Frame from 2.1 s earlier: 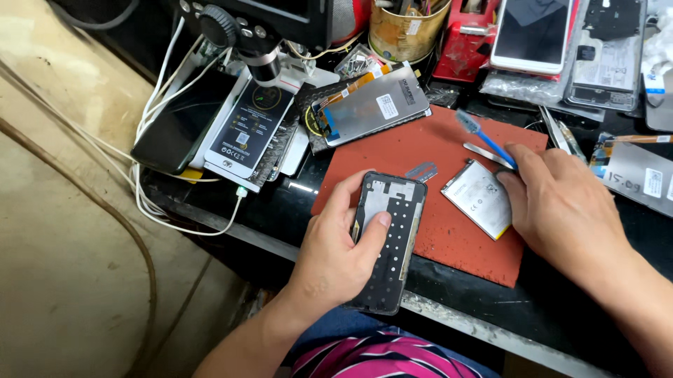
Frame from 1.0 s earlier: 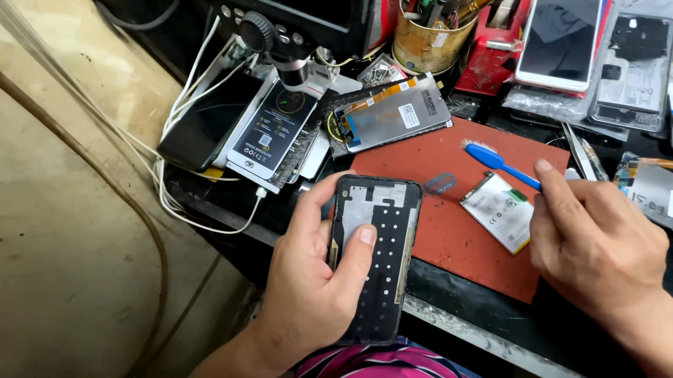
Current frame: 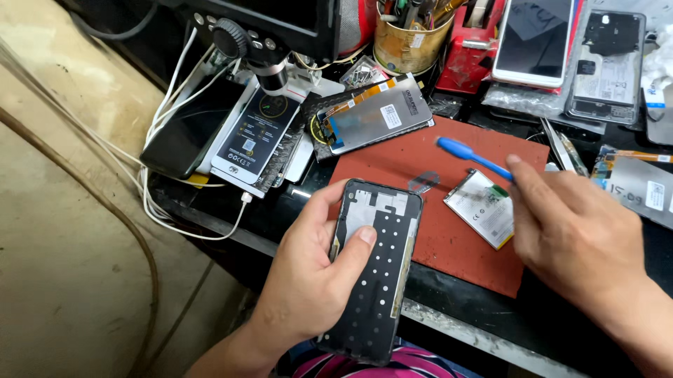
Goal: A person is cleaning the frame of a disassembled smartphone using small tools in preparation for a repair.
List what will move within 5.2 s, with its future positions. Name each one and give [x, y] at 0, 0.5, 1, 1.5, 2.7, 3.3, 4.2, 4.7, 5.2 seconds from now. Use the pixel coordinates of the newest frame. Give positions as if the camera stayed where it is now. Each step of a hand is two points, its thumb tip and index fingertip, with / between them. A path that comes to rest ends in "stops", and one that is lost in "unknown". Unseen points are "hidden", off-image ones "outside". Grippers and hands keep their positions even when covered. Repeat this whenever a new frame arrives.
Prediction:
black smartphone frame: [371, 271] [360, 257] [321, 231] [325, 232] [335, 246] stops
blue toothbrush: [498, 171] [465, 226] stops
metal tweezers: [557, 147] [550, 138] [557, 141] [552, 137] [375, 200] [377, 199] [370, 197] [407, 186] [443, 175]
left hand: [366, 232]/[360, 187] [377, 224]/[389, 191] [339, 202]/[351, 165] [342, 203]/[345, 159] [344, 205]/[350, 189] [346, 201]/[350, 189] [350, 199]/[343, 195] [348, 198]/[349, 182] [349, 201]/[348, 189]
right hand: [520, 176]/[510, 156] [539, 159]/[557, 151] [555, 153]/[572, 147] [562, 143]/[562, 136] [406, 211]/[392, 196] [413, 212]/[393, 193] [405, 214]/[388, 197] [392, 202]/[385, 186] [391, 191]/[386, 181]

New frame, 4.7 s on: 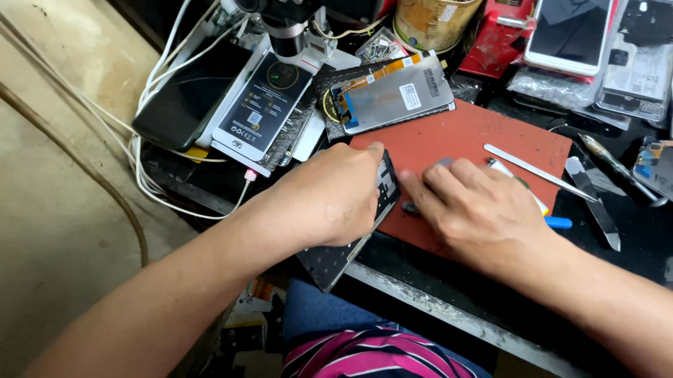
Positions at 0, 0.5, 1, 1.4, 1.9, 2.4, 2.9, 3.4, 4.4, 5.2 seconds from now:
black smartphone frame: [350, 233] [351, 232] [377, 220] [377, 225] [378, 212] [393, 214] [428, 245] [424, 251] [419, 259] [411, 229]
blue toothbrush: [489, 217] [489, 217] [492, 215] [521, 183] [485, 157] [526, 156] [574, 164] [574, 159] [578, 151] [437, 225]
metal tweezers: [441, 183] [485, 177] [537, 171] stops
left hand: [369, 185]/[368, 168] [370, 189]/[367, 175] [380, 194]/[380, 134] [384, 196]/[380, 137] [377, 187]/[364, 128] [397, 188]/[383, 129] [437, 220]/[428, 153] [440, 234]/[437, 163] [430, 228]/[417, 172] [359, 164]/[444, 181]
right hand: [415, 192]/[409, 175] [416, 181]/[411, 170] [484, 221]/[491, 189] [539, 199]/[527, 175] [510, 173]/[499, 162] [520, 186]/[510, 169] [501, 192]/[493, 185] [498, 208]/[489, 205] [532, 187]/[504, 174] [457, 260]/[441, 219]

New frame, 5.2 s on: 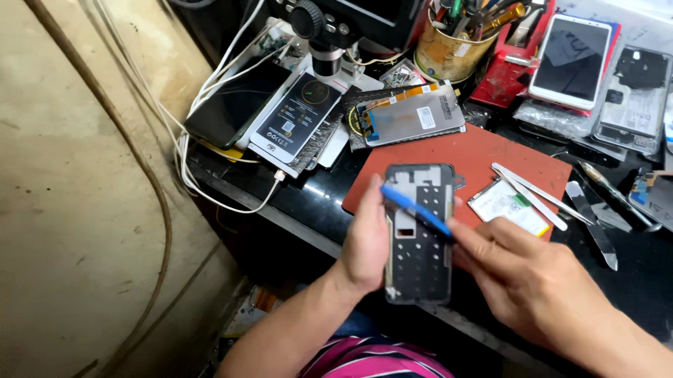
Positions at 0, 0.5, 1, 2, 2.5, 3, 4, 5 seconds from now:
black smartphone frame: [420, 234] [388, 191] [365, 174] [400, 191] [582, 239] [616, 224] [608, 223] [593, 220]
blue toothbrush: [444, 227] [437, 264] [469, 233] [555, 224] hidden hidden outside outside
left hand: [377, 174]/[452, 193] [335, 140]/[410, 143] [303, 140]/[367, 121] [326, 152]/[412, 136] [572, 327]/[618, 224] [592, 197]/[582, 152] [548, 160]/[555, 139] [557, 180]/[560, 159]
right hand: [461, 265]/[448, 226] [469, 289]/[436, 257] [499, 270]/[479, 235] [562, 244]/[567, 219] [620, 268]/[618, 326] [615, 313]/[643, 263] outside/[622, 310] [661, 294]/[604, 298]

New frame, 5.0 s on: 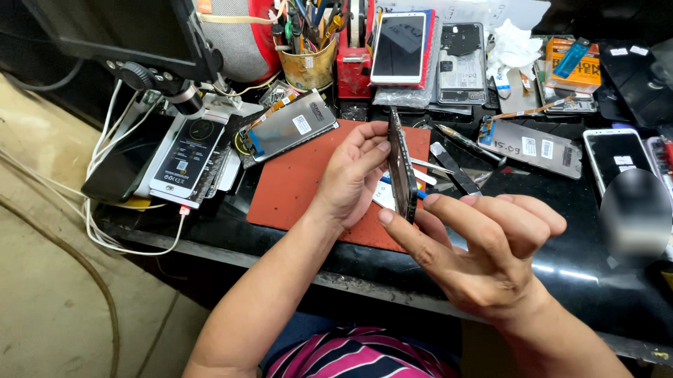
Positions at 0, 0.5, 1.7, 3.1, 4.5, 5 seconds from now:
black smartphone frame: [401, 168] [369, 185] [375, 222] [183, 228] [167, 239] [143, 243]
blue toothbrush: [423, 195] [423, 195] [423, 195] [341, 228] [376, 240] [365, 261]
left hand: [388, 145]/[389, 128] [370, 167]/[387, 150] [356, 232]/[369, 212] [165, 260]/[178, 228] [146, 283]/[157, 249] [123, 286]/[132, 252]
right hand: [423, 208]/[389, 224] [382, 260]/[347, 255] [388, 218]/[416, 196] [399, 261]/[365, 223] [425, 273]/[405, 239] [412, 290]/[399, 262]

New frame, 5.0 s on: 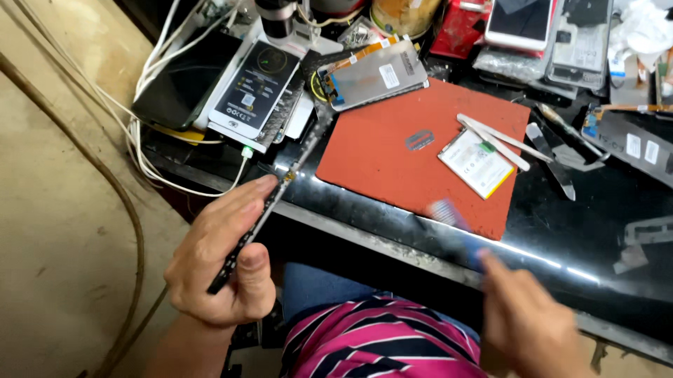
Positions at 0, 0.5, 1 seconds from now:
black smartphone frame: [273, 197] [248, 196] [299, 197]
blue toothbrush: [475, 252] [392, 216] [380, 217]
left hand: [255, 247]/[256, 206] [229, 251]/[233, 208] [284, 251]/[284, 211]
right hand: [491, 283]/[483, 253] [416, 245]/[401, 212] [405, 238]/[386, 216]

